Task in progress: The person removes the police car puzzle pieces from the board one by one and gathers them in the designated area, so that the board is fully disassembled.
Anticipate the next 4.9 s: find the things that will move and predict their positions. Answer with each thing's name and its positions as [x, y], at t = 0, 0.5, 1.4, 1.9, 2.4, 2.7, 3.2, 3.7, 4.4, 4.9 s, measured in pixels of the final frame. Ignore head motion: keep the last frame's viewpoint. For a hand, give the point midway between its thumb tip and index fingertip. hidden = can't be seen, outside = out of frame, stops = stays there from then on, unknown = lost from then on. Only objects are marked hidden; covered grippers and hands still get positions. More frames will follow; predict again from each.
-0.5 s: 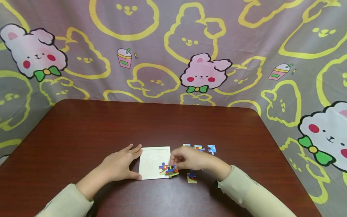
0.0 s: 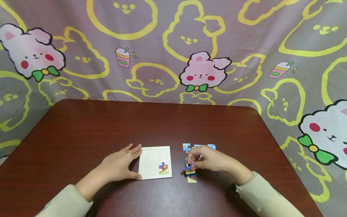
blue, red and yellow puzzle edge piece: [189, 169] [203, 172] [208, 177] stops
right hand: [191, 167] [205, 170] [209, 171] [191, 165] [169, 166] [163, 167] [161, 171] [162, 171] [162, 169] [163, 168]

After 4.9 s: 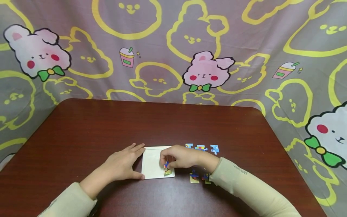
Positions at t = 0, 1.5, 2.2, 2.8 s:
blue and yellow puzzle corner piece: [168, 169] [195, 166] [213, 169] [222, 176]
right hand: [165, 168] [192, 166] [211, 167] [218, 176]

